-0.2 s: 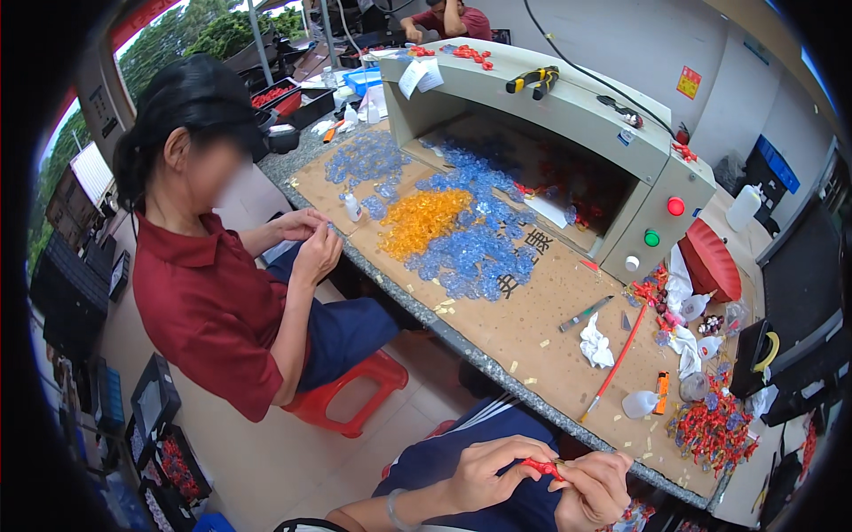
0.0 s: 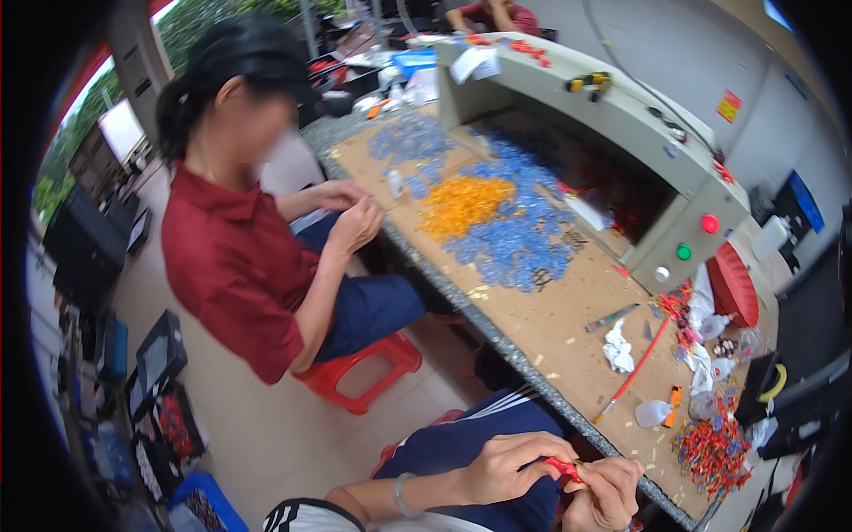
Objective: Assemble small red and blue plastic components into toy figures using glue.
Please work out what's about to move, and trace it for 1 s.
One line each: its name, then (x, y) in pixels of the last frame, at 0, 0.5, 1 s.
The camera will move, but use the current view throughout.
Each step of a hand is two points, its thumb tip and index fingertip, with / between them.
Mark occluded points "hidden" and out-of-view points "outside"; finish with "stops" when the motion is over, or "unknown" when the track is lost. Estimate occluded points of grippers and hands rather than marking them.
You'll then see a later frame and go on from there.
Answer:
small red plastic toy figure: (564, 469) (550, 442) (544, 444)
left hand: (563, 463)/(567, 455) (542, 450)/(532, 440) (537, 453)/(529, 438)
right hand: (581, 476)/(588, 467) (569, 439)/(565, 435) (559, 443)/(561, 437)

